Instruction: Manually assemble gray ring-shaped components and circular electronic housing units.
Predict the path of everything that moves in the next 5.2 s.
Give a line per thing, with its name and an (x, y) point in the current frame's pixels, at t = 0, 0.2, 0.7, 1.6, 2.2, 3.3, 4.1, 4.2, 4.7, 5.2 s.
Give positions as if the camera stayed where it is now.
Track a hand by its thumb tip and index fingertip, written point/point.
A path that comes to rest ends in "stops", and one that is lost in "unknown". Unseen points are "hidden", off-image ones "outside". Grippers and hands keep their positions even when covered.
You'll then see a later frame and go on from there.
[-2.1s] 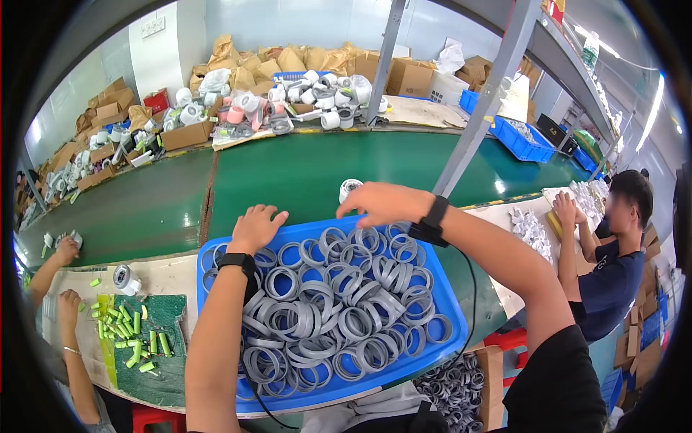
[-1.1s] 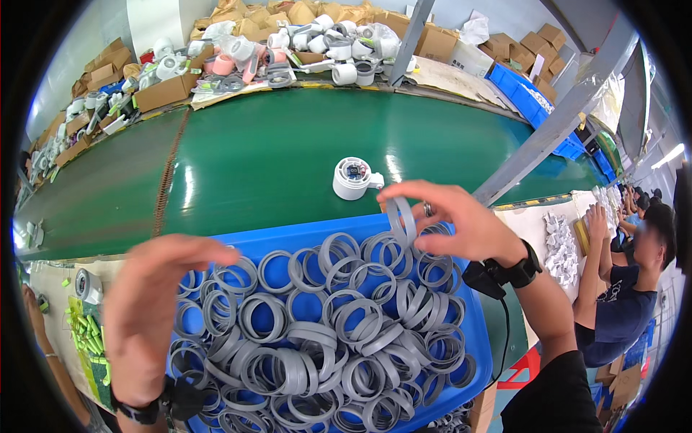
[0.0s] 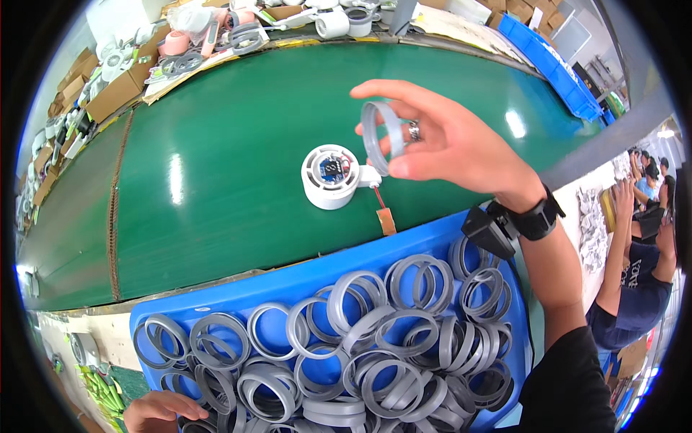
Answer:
gray plastic ring: (383, 137) (387, 154) (392, 186) (266, 246) (202, 312) (99, 395) (100, 357) (97, 358) (75, 348) (75, 348)
left hand: outside/(172, 408) outside/(169, 402) outside/(179, 396) outside/(164, 401) outside/(165, 398) (171, 388)/(174, 369) (175, 367)/(179, 352) (175, 365)/(180, 349) (174, 361)/(179, 344) (169, 357)/(174, 341)
right hand: (387, 166)/(358, 92) (376, 176)/(342, 106) (351, 181)/(323, 123) (330, 182)/(302, 130) (321, 177)/(299, 122) (256, 194)/(250, 140) (241, 190)/(235, 159) (238, 191)/(232, 160) (223, 174)/(210, 129) (428, 243)/(397, 212)

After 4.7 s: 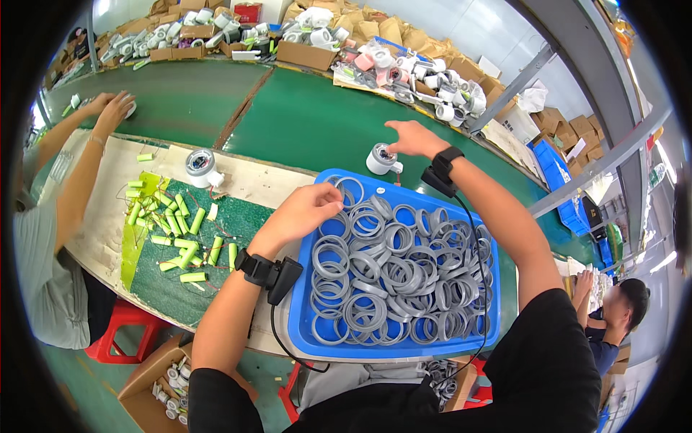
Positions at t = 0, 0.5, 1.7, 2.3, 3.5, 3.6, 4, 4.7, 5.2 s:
white round electronic housing: (381, 160) (381, 160) (381, 160) (381, 160) (381, 160) (381, 160) (381, 160) (348, 129) (427, 139)
gray plastic ring: (384, 154) (384, 154) (384, 154) (384, 154) (384, 154) (384, 154) (384, 154) (342, 127) (375, 128)
left hand: (338, 206)/(339, 203) (332, 205)/(333, 201) (323, 210)/(330, 205) (326, 207)/(333, 203) (321, 211)/(326, 205) (323, 210)/(329, 206) (316, 192)/(327, 185) (311, 142)/(317, 109) (338, 144)/(337, 106)
right hand: (389, 152)/(387, 128) (463, 222)/(455, 204) (463, 242)/(460, 234) (465, 237)/(461, 228) (462, 236)/(460, 226) (463, 237)/(461, 227) (458, 236)/(456, 227) stops

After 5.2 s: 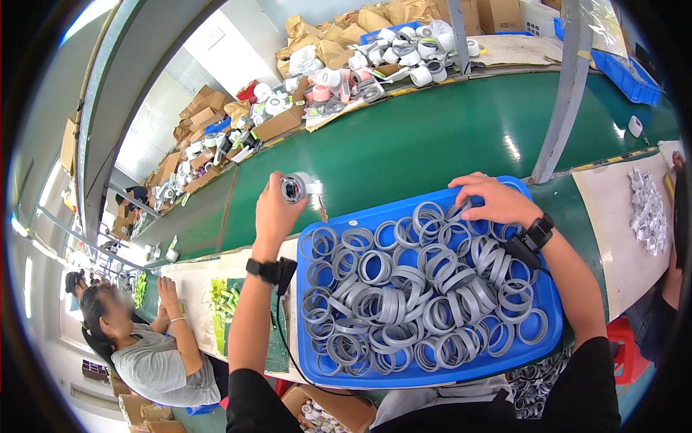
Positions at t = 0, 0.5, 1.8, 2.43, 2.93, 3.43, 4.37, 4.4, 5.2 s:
white round electronic housing: (296, 187) (246, 222) stops
gray plastic ring: (291, 189) (245, 218) stops
gray plastic ring: hidden hidden (403, 301) (396, 310) (411, 292) (414, 308) (415, 318) (416, 317) (428, 311)
left hand: (305, 202)/(282, 177) (327, 230)/(314, 199) (404, 320)/(411, 273) (409, 323)/(403, 272) (406, 307)/(400, 249) (411, 314)/(413, 268) (412, 323)/(427, 306) (411, 325)/(425, 307) (417, 324)/(440, 298)
right hand: (465, 221)/(463, 211) (463, 217)/(463, 213) (404, 311)/(393, 261) (396, 338)/(384, 276) (419, 329)/(400, 256) (425, 343)/(403, 265) (427, 363)/(398, 286) (425, 364)/(397, 286) (441, 348)/(413, 278)

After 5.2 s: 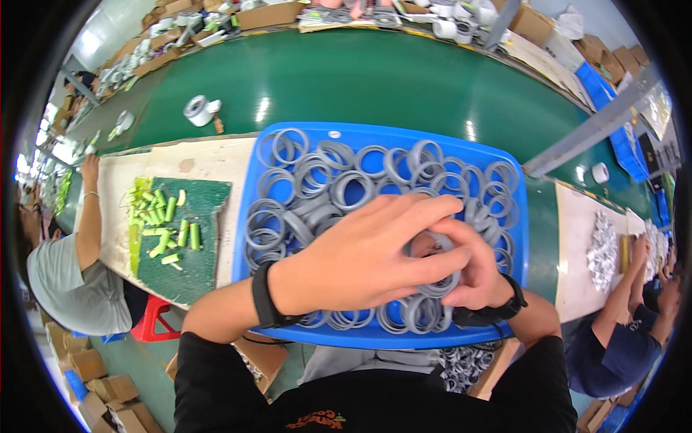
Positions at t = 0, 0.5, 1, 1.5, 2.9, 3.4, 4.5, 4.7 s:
gray plastic ring: (431, 265) (414, 245) (416, 242) (409, 241) stops
left hand: (407, 277)/(457, 254) (397, 273)/(439, 227) (395, 266)/(440, 221) (396, 267)/(438, 217) stops
right hand: (437, 313)/(421, 222) (422, 277)/(409, 207) (419, 273)/(412, 225) (416, 269)/(408, 208) stops

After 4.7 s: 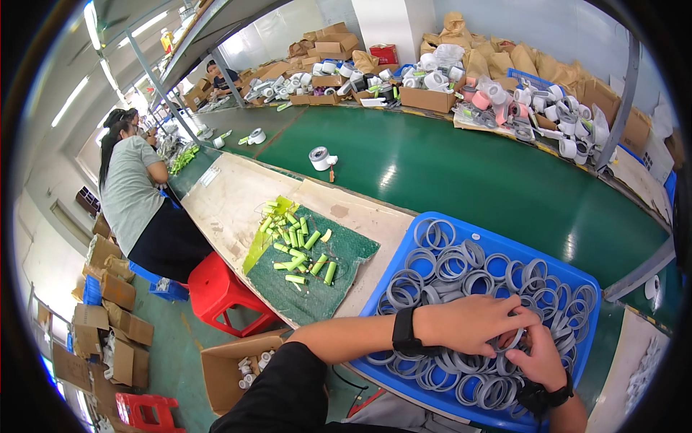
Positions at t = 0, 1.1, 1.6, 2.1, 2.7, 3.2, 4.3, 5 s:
gray plastic ring: (506, 334) (503, 331) (508, 331) (519, 306) (521, 316) (523, 316) (521, 340) (527, 330)
left hand: (486, 354)/(530, 321) (485, 350)/(535, 322) (489, 353)/(537, 314) (507, 333)/(534, 281) (504, 339)/(542, 296) (507, 337)/(540, 299) (503, 359)/(539, 324) (510, 346)/(538, 315)
right hand: (504, 357)/(512, 311) (502, 356)/(512, 311) (506, 354)/(512, 309) (510, 351)/(510, 316) (521, 352)/(517, 311) (535, 347)/(521, 307) (517, 354)/(499, 349) (543, 343)/(520, 313)

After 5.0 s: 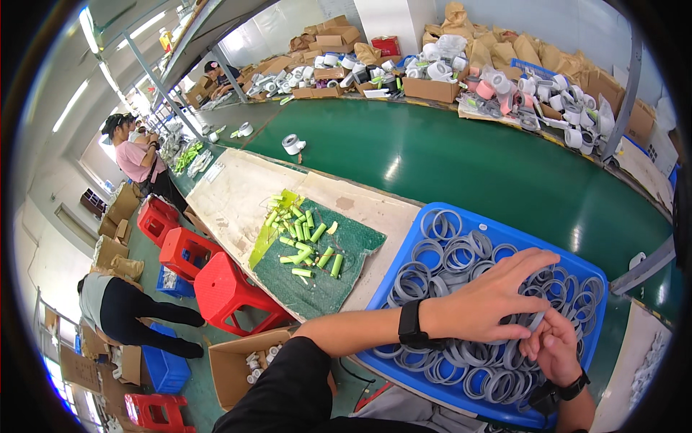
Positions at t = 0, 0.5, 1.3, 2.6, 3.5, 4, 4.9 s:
gray plastic ring: (535, 322) (531, 322) (529, 308) (545, 308) (534, 298) (529, 310) (536, 291)
left hand: (518, 338)/(546, 306) (516, 343)/(546, 298) (515, 337)/(546, 299) (520, 330)/(543, 302) (519, 327)/(548, 286) (520, 331)/(546, 294) (518, 322)/(545, 296)
right hand: (551, 335)/(528, 304) (533, 353)/(517, 319) (546, 338)/(524, 310) (551, 331)/(540, 292) (544, 347)/(526, 311) (541, 346)/(525, 315) (552, 338)/(540, 292)

